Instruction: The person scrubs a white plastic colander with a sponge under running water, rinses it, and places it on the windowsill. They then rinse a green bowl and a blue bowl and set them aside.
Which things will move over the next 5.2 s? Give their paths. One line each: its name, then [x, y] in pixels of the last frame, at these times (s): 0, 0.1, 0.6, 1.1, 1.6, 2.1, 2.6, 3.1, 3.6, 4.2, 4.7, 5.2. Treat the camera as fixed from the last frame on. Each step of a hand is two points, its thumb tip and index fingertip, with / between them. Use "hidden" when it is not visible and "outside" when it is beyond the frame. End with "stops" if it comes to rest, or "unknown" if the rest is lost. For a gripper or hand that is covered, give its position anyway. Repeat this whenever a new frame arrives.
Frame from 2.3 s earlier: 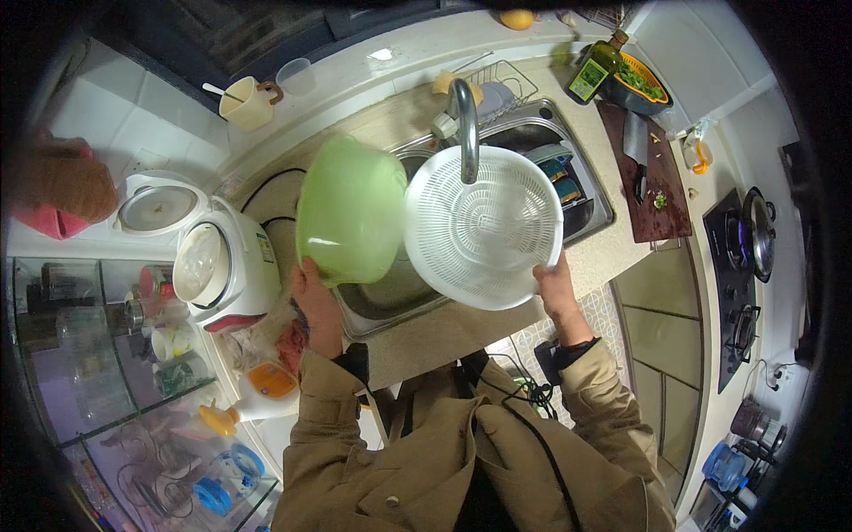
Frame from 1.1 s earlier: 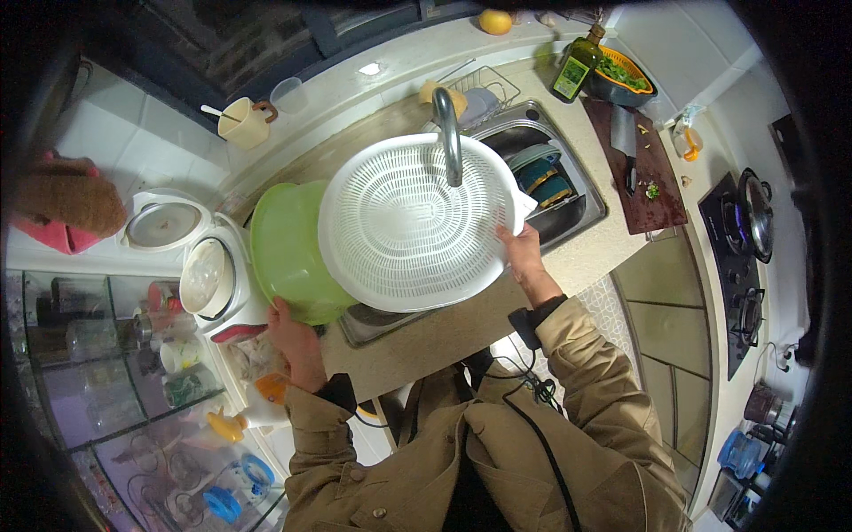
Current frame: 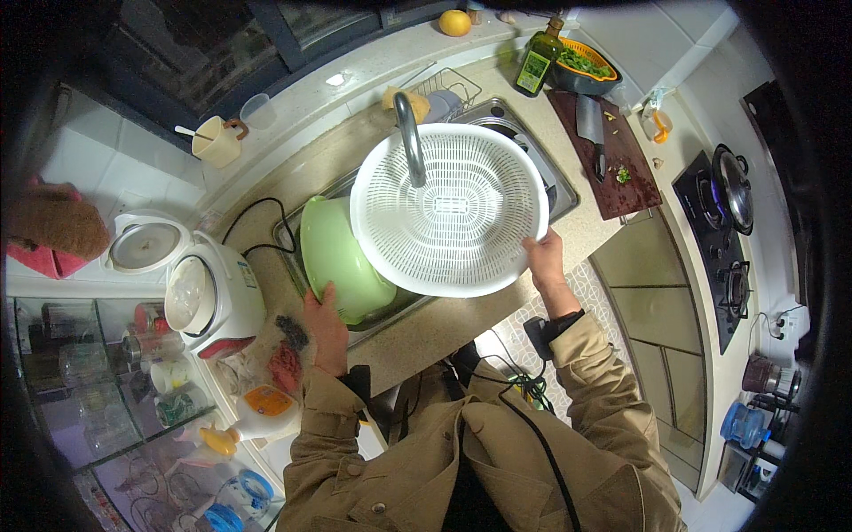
white plastic colander: [449, 209] [452, 207] [511, 196] [545, 186] [553, 185] [559, 184] [571, 183] [533, 219] [461, 251] [381, 230] [391, 241] [396, 237]
green plastic bowl: [343, 259] [347, 257] [380, 242] [414, 222] [380, 223] [423, 224] [413, 229] [388, 232] [309, 226] stops
left hand: [327, 286]/[327, 280] [338, 284]/[334, 277] [370, 264]/[371, 257] [376, 223]/[380, 218] [306, 250]/[310, 241] [387, 278]/[370, 253] [352, 275]/[343, 272] [389, 294]/[393, 292] [378, 273]/[393, 272] [323, 271]/[336, 262] [392, 295]/[390, 288] [404, 298]/[407, 286]
right hand: [523, 241]/[522, 224] [526, 240]/[526, 223] [585, 242]/[589, 220] [608, 246]/[614, 230] [606, 255]/[611, 242] [601, 256]/[603, 248] [589, 261]/[580, 255] [520, 293]/[512, 297] [457, 303]/[434, 330] [458, 244]/[435, 259] [470, 214]/[432, 225] [461, 264]/[453, 239]

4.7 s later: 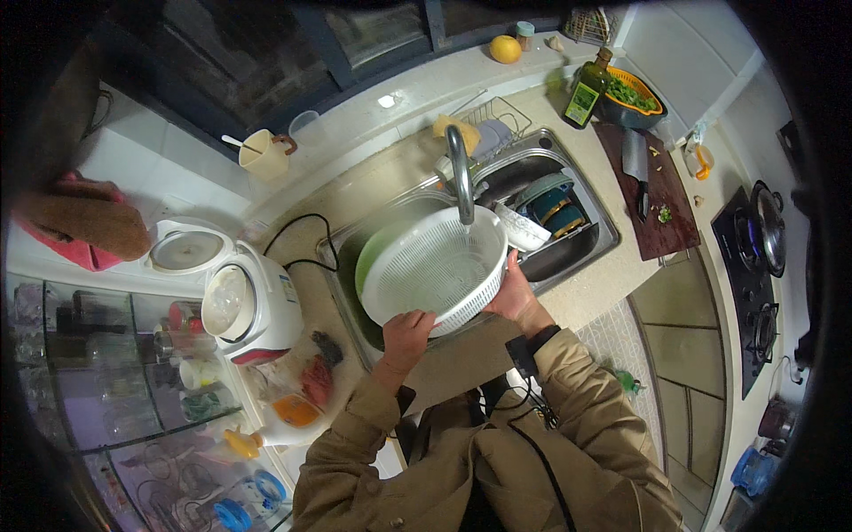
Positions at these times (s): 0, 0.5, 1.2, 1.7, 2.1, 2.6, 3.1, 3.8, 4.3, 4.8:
white plastic colander: [434, 270] [439, 265] [473, 265] [463, 256] [416, 251] [343, 258] [302, 261] [278, 270] [272, 269] [285, 271]
green plastic bowl: [371, 259] [371, 259] [371, 259] [371, 259] [371, 259] [412, 274] [403, 277] [376, 265] [369, 280] [390, 307]
left hand: [430, 323]/[429, 317] [442, 327]/[446, 314] [428, 248]/[429, 246] [396, 276]/[395, 272] [355, 291]/[349, 276] [308, 327]/[303, 324] [276, 341]/[266, 328] [264, 350]/[255, 339] [264, 352]/[257, 345] [271, 353]/[260, 342]
right hand: [514, 250]/[475, 256] [500, 297]/[495, 271] [525, 303]/[533, 269] [520, 286]/[522, 264] [503, 268]/[498, 258] [455, 292]/[460, 289] [473, 285]/[471, 275] [470, 256]/[480, 260] [444, 302]/[441, 300] [487, 297]/[482, 296]

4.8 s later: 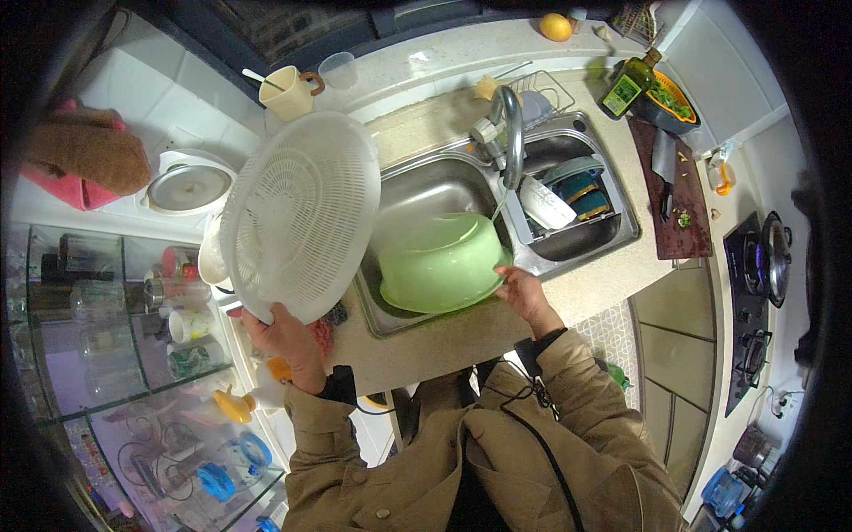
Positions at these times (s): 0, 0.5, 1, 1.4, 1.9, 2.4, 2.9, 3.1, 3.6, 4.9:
white plastic colander: [300, 217] [293, 224] [292, 225] [313, 215] [306, 218] [304, 224] [303, 225] [295, 229] [295, 229] [288, 233]
green plastic bowl: [441, 263] [439, 229] [476, 233] [491, 240] [493, 243] [478, 237] [459, 232] [449, 236] [451, 219] [439, 236]
right hand: [504, 270]/[499, 268] [481, 241]/[478, 228] [527, 274]/[517, 249] [534, 295]/[523, 270] [541, 297]/[527, 273] [511, 307]/[510, 279] [499, 284]/[492, 257] [500, 263]/[491, 241] [530, 212]/[519, 198] [509, 249]/[488, 242]

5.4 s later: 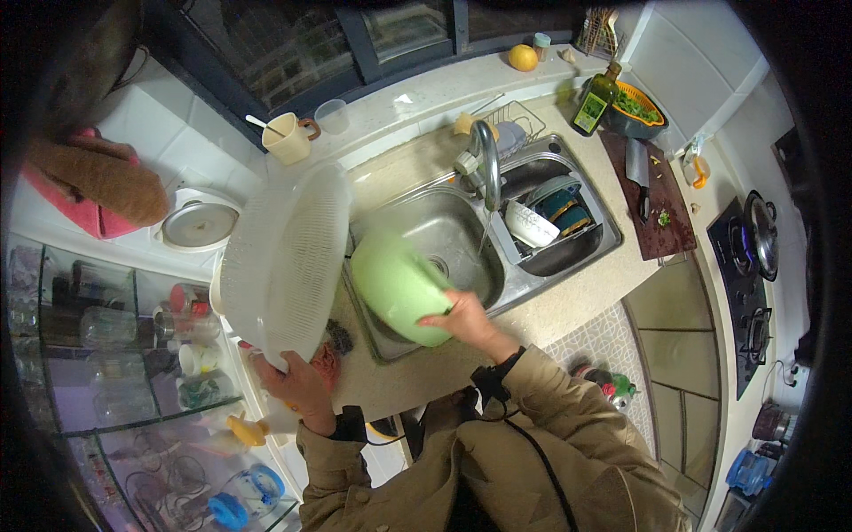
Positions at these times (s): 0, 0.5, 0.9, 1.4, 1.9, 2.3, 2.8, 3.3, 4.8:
white plastic colander: [286, 263] [328, 260] [405, 281] [411, 305] [405, 325] [385, 303] [366, 107] [448, 55] [500, 10]
green plastic bowl: [402, 287] [433, 290] [456, 316] [424, 310] [417, 327] [387, 310] [370, 120] [437, 63] [485, 25]
left hand: [280, 355]/[272, 347] [314, 359]/[287, 345] [362, 368]/[365, 368] [376, 369]/[358, 354] [380, 393]/[374, 375] [339, 383]/[324, 358] [250, 203]/[247, 154] [276, 50]/[267, 41] unknown
right hand: [423, 322]/[427, 306] [422, 368]/[417, 361] [443, 360]/[435, 354] [465, 385]/[451, 379] [496, 188]/[500, 192] [489, 190]/[498, 192] [498, 124]/[471, 127] [534, 111]/[513, 97] [575, 77]/[555, 68]

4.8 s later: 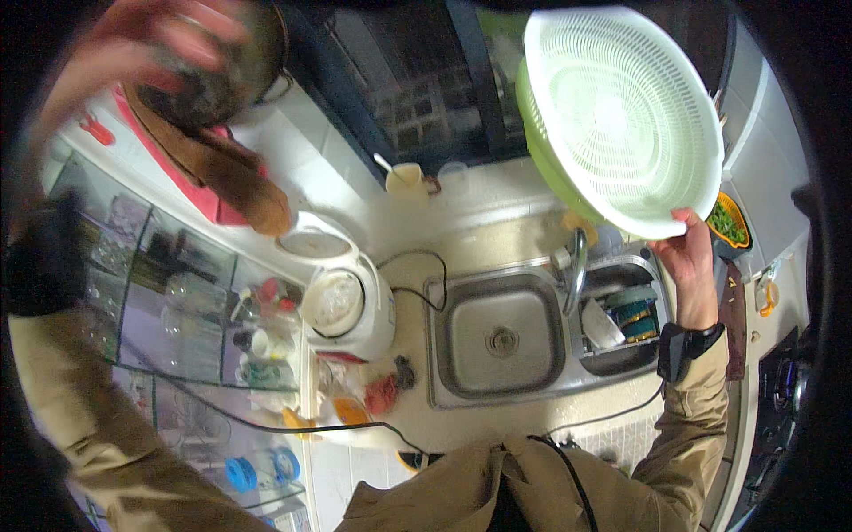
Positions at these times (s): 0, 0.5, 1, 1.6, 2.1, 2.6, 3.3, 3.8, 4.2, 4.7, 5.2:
white plastic colander: [622, 122] [602, 152] [605, 161] [599, 159] [594, 155] [580, 152] [542, 115] [380, 19] [348, 51] [382, 89] [399, 110]
green plastic bowl: [606, 136] [597, 156] [598, 164] [592, 162] [587, 159] [578, 156] [561, 212] [573, 147] [574, 153] [577, 152] [574, 162]
dark-framed sliding window pane: [395, 82] [395, 82] [395, 82] [380, 41] [405, 41] [459, 34] [485, 20] stops
right hand: [672, 210]/[659, 191] [654, 232]/[640, 212] [655, 235]/[644, 216] [647, 233]/[638, 213] [645, 228]/[633, 213] [636, 223]/[624, 210] [637, 189]/[620, 183] [641, 199]/[630, 187] [643, 209]/[634, 196] [645, 210]/[638, 198] [645, 219]/[636, 206]

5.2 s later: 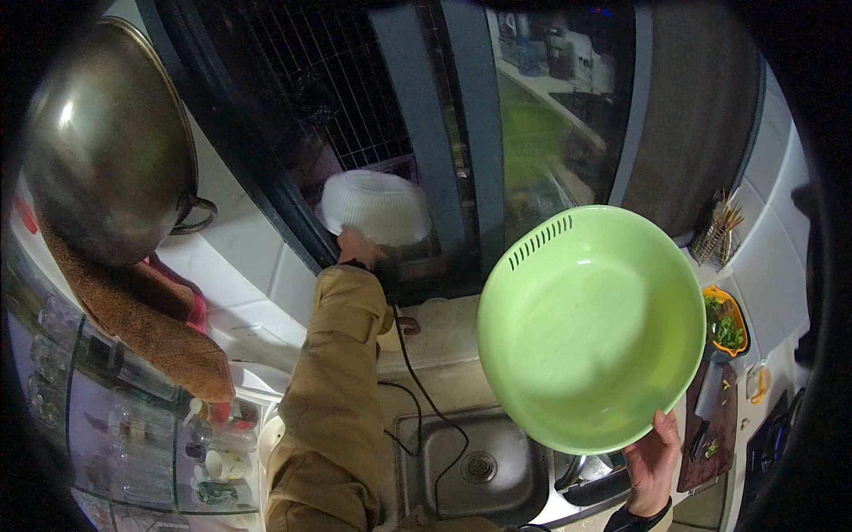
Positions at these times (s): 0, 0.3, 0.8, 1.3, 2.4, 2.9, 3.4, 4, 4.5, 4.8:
white plastic colander: [374, 207] [384, 222] [409, 225] stops
green plastic bowl: [591, 329] [590, 331] [595, 335] [590, 322] [376, 169] [391, 159] hidden hidden hidden hidden
dark-framed sliding window pane: [506, 130] [506, 130] [506, 130] [506, 130] [506, 130] [506, 130] [506, 130] [526, 150] [479, 149] [425, 142]
left hand: [362, 223]/[368, 224] [362, 235]/[366, 237] [520, 352]/[522, 327] [477, 425]/[496, 406] [350, 189]/[354, 183] [384, 187]/[384, 189] [417, 225]/[423, 227] [412, 173]/[421, 173] [410, 184]/[399, 176] [355, 199]/[341, 189]
right hand: [665, 412]/[655, 387] [661, 415]/[652, 388] [659, 417]/[653, 394] [593, 494]/[604, 439] [575, 509]/[579, 484] [576, 480]/[574, 462] [586, 476]/[581, 463] [581, 492]/[584, 470] [582, 504]/[584, 482] [584, 511]/[585, 490]

